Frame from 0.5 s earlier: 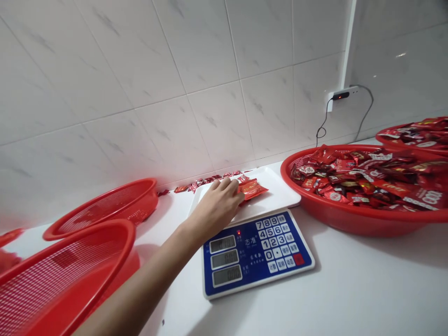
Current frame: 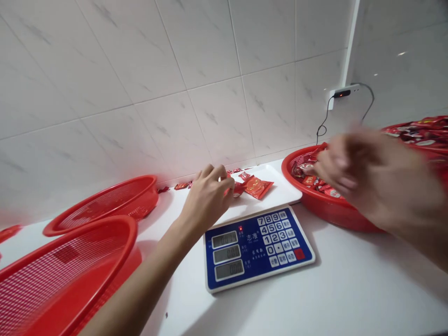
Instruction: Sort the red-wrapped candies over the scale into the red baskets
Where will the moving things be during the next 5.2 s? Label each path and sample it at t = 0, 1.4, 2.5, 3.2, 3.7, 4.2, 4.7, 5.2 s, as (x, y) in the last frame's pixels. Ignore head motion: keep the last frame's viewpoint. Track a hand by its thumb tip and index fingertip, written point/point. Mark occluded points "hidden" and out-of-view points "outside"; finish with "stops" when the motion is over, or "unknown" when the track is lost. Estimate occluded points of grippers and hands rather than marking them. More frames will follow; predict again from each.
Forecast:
red and cream striped packet: (234, 189) (233, 194) hidden hidden hidden hidden hidden (62, 307)
red packet with gold print: (258, 188) (259, 186) hidden (89, 271) stops
long gold packet with red lettering: hidden hidden hidden hidden (314, 144) (254, 172) (259, 188) (259, 188)
flat red packet with cartoon: hidden hidden hidden hidden (303, 123) (240, 155) (243, 157) (241, 162)
crinkled red and yellow packet: hidden hidden hidden hidden (310, 138) (234, 172) (211, 162) (206, 163)
left hand: (234, 187)/(233, 194) (266, 192)/(252, 170) unknown

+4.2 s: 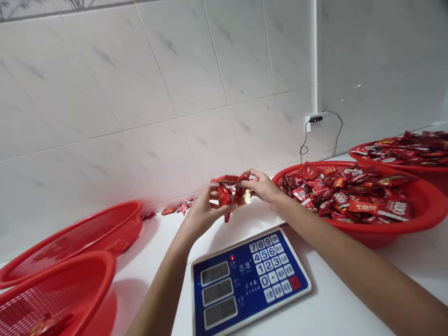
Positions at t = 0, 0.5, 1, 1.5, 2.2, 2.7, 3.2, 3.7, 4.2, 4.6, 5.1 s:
long gold packet with red lettering: (244, 195) (249, 212) (249, 212) (249, 212) (249, 212) (249, 212) (249, 212) (249, 212) (249, 197) (266, 141) (265, 139)
flat red packet with cartoon: (230, 180) (232, 182) (229, 188) (233, 223) stops
crinkled red and yellow packet: (224, 198) (200, 191) (195, 193) (196, 194) (195, 192) (216, 220) stops
small red candy with white label: hidden (250, 178) (251, 178) (260, 180) (259, 179) (257, 179) (260, 172) (259, 183) (277, 170) (294, 157) (295, 155)
left hand: (235, 201)/(225, 189) (210, 192)/(201, 183) (206, 192)/(197, 180) (206, 192)/(197, 180) (207, 191)/(198, 176) (216, 206)/(207, 185) (207, 193)/(200, 179) (210, 194)/(204, 183) (208, 194)/(204, 185) (206, 192)/(201, 184) (210, 192)/(204, 185)
right hand: (234, 185)/(241, 179) (239, 181)/(244, 177) (237, 182)/(242, 178) (252, 189)/(244, 173) (246, 187)/(242, 175) (244, 186)/(240, 175) (248, 180)/(243, 168) (245, 190)/(247, 187) (258, 211)/(265, 208) (273, 172)/(289, 172) (272, 168)/(285, 169)

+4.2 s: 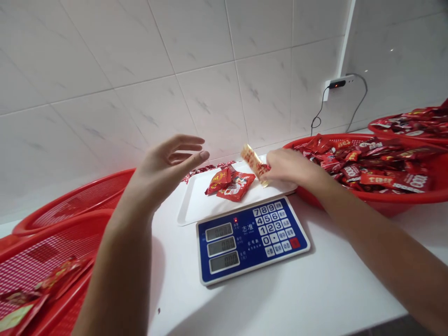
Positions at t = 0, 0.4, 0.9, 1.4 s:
long gold packet with red lettering: (255, 164) (283, 92) (283, 86) (283, 86)
crinkled red and yellow packet: (219, 181) (219, 181) (219, 181) (228, 175)
small red candy with white label: (290, 132) (315, 114) (316, 112) (315, 111)
left hand: (211, 152)/(206, 146) (209, 151)/(204, 144) (213, 151)/(207, 145) (248, 194)/(230, 151)
right hand: (263, 179)/(271, 176) (285, 134)/(305, 134) (286, 128)/(300, 130) (287, 128)/(298, 128)

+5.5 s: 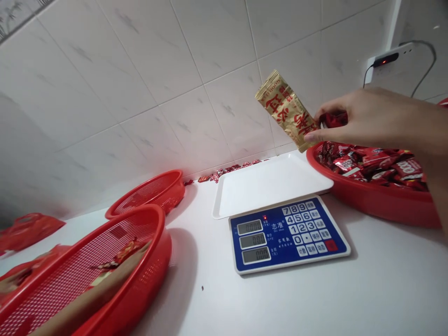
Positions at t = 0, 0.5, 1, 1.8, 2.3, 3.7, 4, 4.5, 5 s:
long gold packet with red lettering: (287, 110) (286, 117) (258, 151) (270, 182) stops
small red candy with white label: (333, 119) (332, 125) (299, 150) (271, 148) (249, 165) (247, 189) stops
small shiny red and white candy: hidden hidden hidden (279, 167) (294, 127) (261, 177) stops
right hand: (304, 140)/(315, 134) (303, 144)/(313, 139) (280, 169)/(282, 169) (255, 149)/(262, 165) (285, 129)/(279, 115) (338, 151)/(328, 149) (354, 190)/(336, 176) (347, 166)/(342, 158) (255, 150)/(252, 138)

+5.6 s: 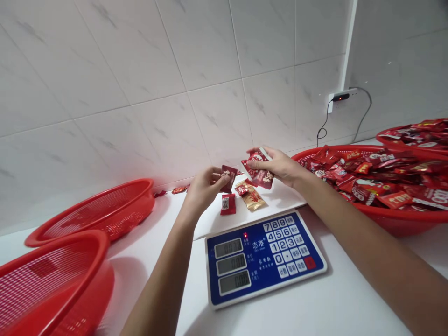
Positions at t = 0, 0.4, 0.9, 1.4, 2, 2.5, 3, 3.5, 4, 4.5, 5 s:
small dark red candy: (228, 178) (239, 192) (239, 192) (239, 192) (239, 192) (239, 192) hidden hidden hidden hidden hidden
small red candy with round logo: hidden (243, 177) (235, 181) (222, 186) (223, 190) (225, 195) stops
red packet with silver edge: (255, 165) (248, 159) (249, 162) (251, 165) (245, 178) (232, 163) (239, 183) (240, 197) stops
maroon snack packet: (264, 177) (259, 173) (261, 171) (265, 174) (254, 196) (264, 179) (268, 193) (277, 181) (276, 186) (277, 178) (278, 175)
small red and white candy: hidden hidden hidden hidden hidden hidden hidden (262, 160) (233, 171) (221, 168) hidden
left hand: (231, 175)/(228, 175) (247, 166)/(246, 171) (235, 169)/(234, 176) (220, 174)/(218, 178) (248, 182)/(239, 180) (223, 167)/(225, 160) (243, 183)/(239, 192) (234, 180)/(230, 185) (237, 174)/(230, 175) (222, 171)/(217, 176) (218, 162)/(215, 168)
right hand: (244, 168)/(247, 154) (241, 149)/(246, 141) (243, 153)/(251, 144) (244, 160)/(247, 148) (232, 176)/(236, 178) (242, 158)/(245, 168) (240, 180)/(245, 166) (257, 163)/(254, 160) (243, 167)/(233, 163) (247, 159)/(244, 158) (249, 155)/(246, 154)

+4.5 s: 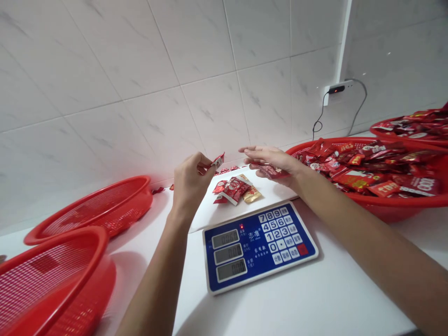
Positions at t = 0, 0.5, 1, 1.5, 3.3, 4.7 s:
long gold packet with red lettering: (251, 192) (251, 192) (251, 192) (253, 192) (51, 277) (51, 277)
maroon snack packet: (272, 171) (272, 168) (271, 166) (276, 159) hidden hidden
handful of red candy packets: hidden hidden hidden hidden (333, 166) (251, 155)
left hand: (217, 165)/(212, 170) (212, 156)/(210, 162) (221, 157)/(217, 164) (264, 198)/(253, 179) unknown
right hand: (241, 153)/(239, 152) (244, 149)/(241, 148) (245, 150)/(241, 148) (251, 140)/(247, 139) (335, 167)/(326, 157) (237, 163)/(239, 161)

